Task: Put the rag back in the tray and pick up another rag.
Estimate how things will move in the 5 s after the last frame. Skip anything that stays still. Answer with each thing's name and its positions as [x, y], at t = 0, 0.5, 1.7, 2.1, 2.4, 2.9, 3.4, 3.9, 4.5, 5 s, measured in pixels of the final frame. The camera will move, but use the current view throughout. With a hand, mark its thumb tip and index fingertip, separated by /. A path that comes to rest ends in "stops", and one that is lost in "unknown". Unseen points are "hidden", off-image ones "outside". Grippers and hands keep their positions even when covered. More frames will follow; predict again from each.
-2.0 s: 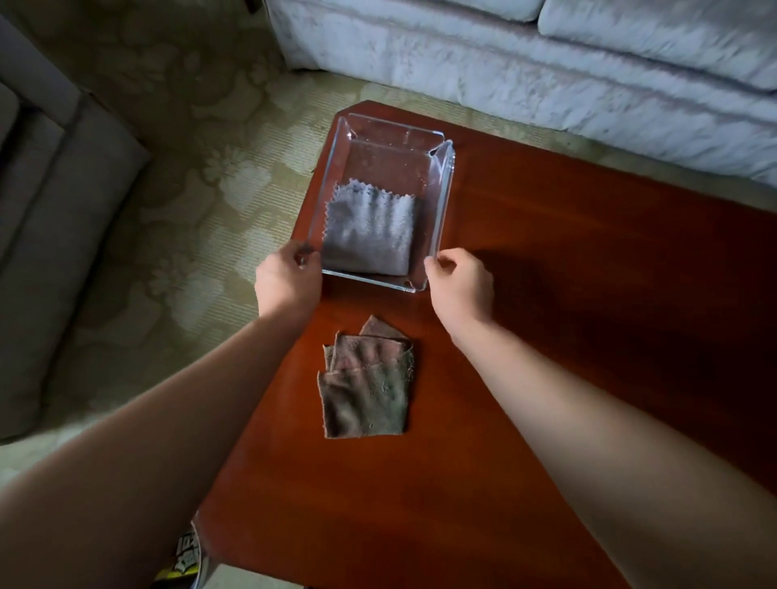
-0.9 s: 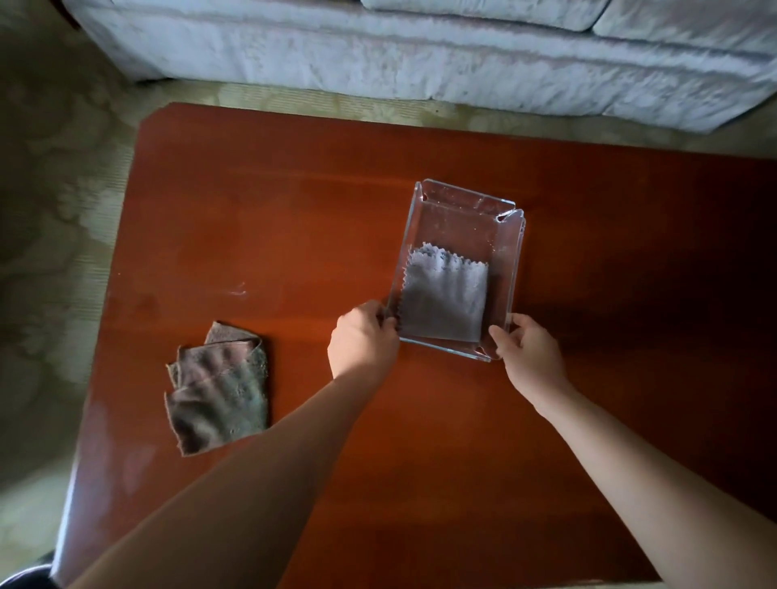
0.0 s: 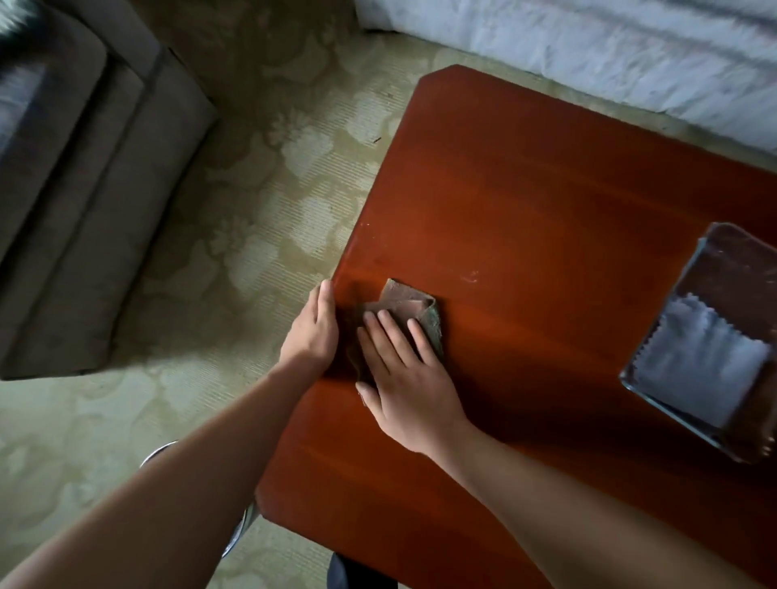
brown-green rag: [398, 330] [444, 116] [606, 136] [434, 91] [488, 95] [650, 153] [473, 117] [481, 198] [538, 335] [339, 433]
left hand: [326, 281]/[330, 283] [360, 218]/[359, 221] [428, 167]/[387, 146] [421, 173]/[387, 152] [420, 177]/[385, 152] [420, 176]/[385, 152] [416, 166]/[382, 150] [361, 208]/[359, 211] [344, 300]/[323, 300] [291, 342]/[324, 371]
right hand: [361, 379]/[367, 325] [407, 146]/[421, 102] [558, 140]/[584, 114] [398, 108]/[401, 75] [455, 122]/[465, 86] [596, 147]/[637, 129] [446, 158]/[446, 117] [439, 232]/[450, 190] [494, 366]/[512, 320] [315, 496]/[318, 437]

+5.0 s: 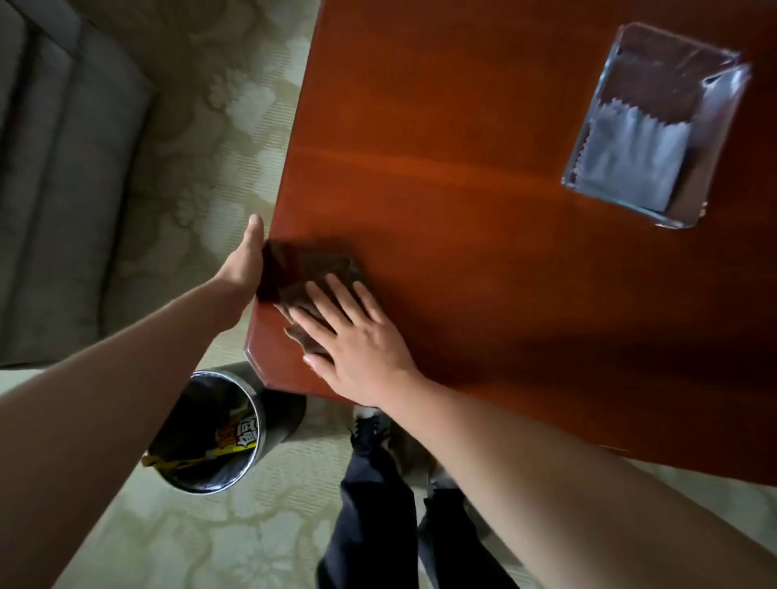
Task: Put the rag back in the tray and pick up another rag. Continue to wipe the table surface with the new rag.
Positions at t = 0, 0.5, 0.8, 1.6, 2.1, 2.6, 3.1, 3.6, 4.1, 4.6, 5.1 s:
brown-green rag: [322, 301] [499, 365] [333, 339] [458, 287] [464, 296] [617, 112] [662, 85] [655, 87] stops
gray rag with zigzag edges: [631, 155] [631, 155] [631, 155] [631, 155] [631, 155] [631, 155] [631, 155] [649, 148] [677, 130] [444, 165] [464, 87]
left hand: [255, 212]/[297, 249] [262, 227]/[274, 250] [260, 243]/[294, 267] [368, 239]/[340, 202] [453, 291]/[437, 273] [615, 82]/[614, 64] [663, 58]/[653, 16] [618, 159]/[618, 129] [634, 137]/[618, 109] [368, 150]/[332, 134] [343, 19]/[314, 44]
right hand: [310, 353]/[302, 304] [464, 417]/[475, 366] [303, 389]/[302, 339] [430, 309]/[447, 261] [482, 299]/[498, 289] [641, 109]/[658, 111] [699, 79]/[710, 75] [648, 170]/[672, 160] [683, 157]/[703, 144] [439, 180]/[459, 151] [425, 103]/[436, 70]

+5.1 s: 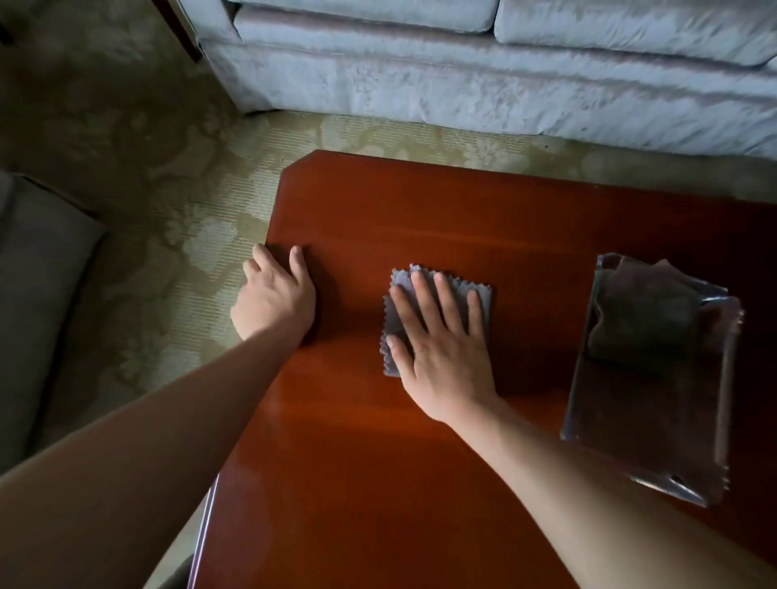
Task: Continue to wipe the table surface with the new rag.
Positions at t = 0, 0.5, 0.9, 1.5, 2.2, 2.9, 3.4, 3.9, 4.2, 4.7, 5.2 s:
gray rag with zigzag edges: [436, 322] [366, 188] [343, 184] [415, 202] [510, 279] [421, 280] [395, 324] [394, 383] [495, 426] [298, 458] [521, 574]
left hand: [295, 245]/[264, 258] [273, 222]/[271, 245] [271, 224]/[271, 245] [269, 223]/[268, 244] [265, 308]/[258, 324] [265, 304]/[251, 321] [243, 308]/[253, 314] [211, 433]/[225, 422] [209, 433]/[225, 423] [139, 455]/[218, 447] [197, 497]/[207, 470]
right hand: [393, 337]/[403, 290] [323, 194]/[339, 155] [308, 194]/[316, 157] [374, 213]/[391, 179] [471, 283]/[497, 244] [382, 298]/[396, 254] [348, 340]/[371, 290] [351, 412]/[367, 353] [450, 441]/[476, 386] [249, 501]/[266, 431] outside/[496, 529]

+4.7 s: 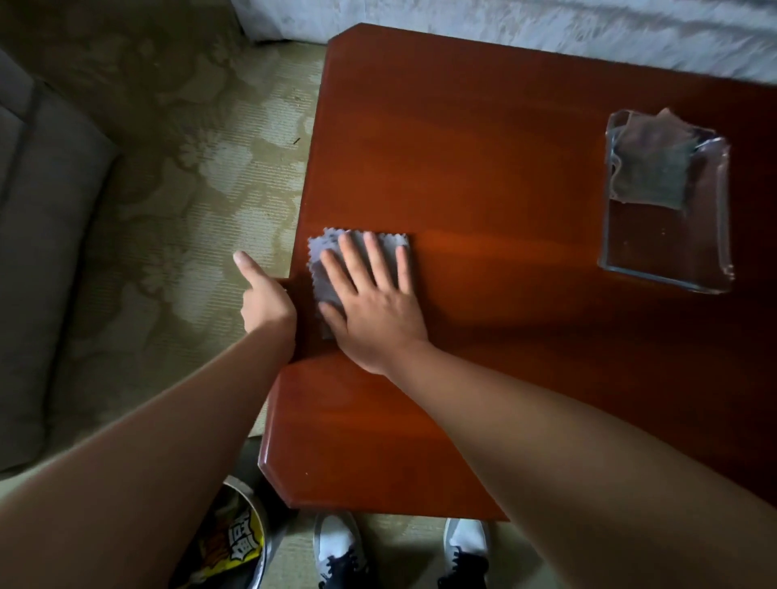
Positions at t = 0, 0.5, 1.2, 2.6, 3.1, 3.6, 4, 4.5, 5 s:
clear plastic tray: [668, 202] [668, 202] [668, 202] [668, 202] [668, 202] [640, 208] [523, 147] [399, 118] [399, 119]
brown-green rag: [653, 160] [653, 160] [653, 160] [653, 160] [653, 160] [645, 164] [520, 102] [390, 77] [389, 80]
gray rag with zigzag edges: [359, 279] [550, 355] [359, 438] [519, 311] [545, 359] [553, 369] [553, 369] [553, 369] [548, 364]
left hand: [233, 247]/[279, 286] [281, 292]/[274, 299] [286, 298]/[276, 316] [436, 298]/[419, 260] [541, 264]/[517, 252] [604, 246]/[592, 239] [462, 182]/[456, 180] [340, 173]/[330, 171] [478, 246]/[475, 230]
right hand: [323, 304]/[332, 251] [517, 374]/[532, 328] [331, 490]/[335, 420] [494, 321]/[512, 275] [581, 346]/[579, 302] [702, 257]/[707, 268] [567, 200]/[586, 222] [447, 168]/[470, 178] [569, 341]/[572, 308]

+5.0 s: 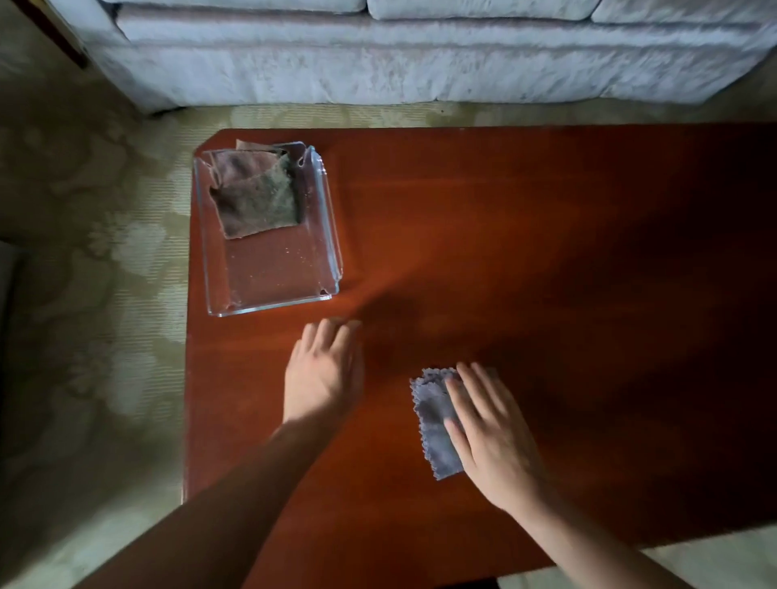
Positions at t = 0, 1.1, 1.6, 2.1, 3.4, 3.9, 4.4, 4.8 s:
gray rag with zigzag edges: [452, 421] [501, 159] [455, 159] [487, 169] [408, 271] [601, 320] [419, 338] [537, 363]
left hand: [353, 346]/[353, 326] [411, 230]/[367, 208] [408, 232]/[368, 209] [407, 232]/[367, 208] [400, 349]/[370, 323] [408, 346]/[375, 315] [359, 426]/[335, 397] [363, 426]/[336, 397]
right hand: [451, 414]/[456, 376] [491, 167]/[496, 136] [449, 163]/[448, 131] [476, 180]/[480, 148] [403, 292]/[393, 250] [581, 340]/[593, 305] [405, 366]/[405, 320] [528, 394]/[525, 351]

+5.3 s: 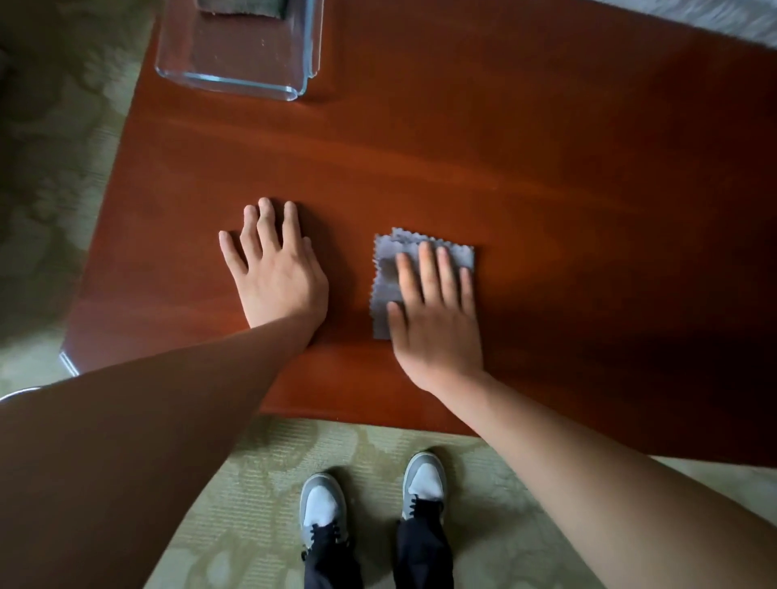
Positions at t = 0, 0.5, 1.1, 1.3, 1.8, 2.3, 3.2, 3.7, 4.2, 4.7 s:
gray rag with zigzag edges: [422, 284] [446, 371] [385, 358] [413, 361] [661, 374] [460, 248] [701, 200] [606, 120] outside [631, 43]
left hand: [298, 240]/[279, 205] [297, 242]/[281, 208] [297, 244]/[282, 209] [297, 245]/[281, 210] [498, 263]/[492, 234] [410, 216]/[410, 200] [569, 173]/[540, 145] [562, 176]/[536, 152] [589, 68]/[571, 41] [585, 70]/[568, 41]
right hand: [393, 302]/[405, 256] [424, 387]/[434, 338] [341, 378]/[370, 325] [379, 385]/[398, 331] [624, 391]/[647, 344] [438, 274]/[436, 228] [670, 207]/[680, 177] [583, 129]/[593, 91] [752, 111]/[767, 99] [615, 57]/[621, 19]

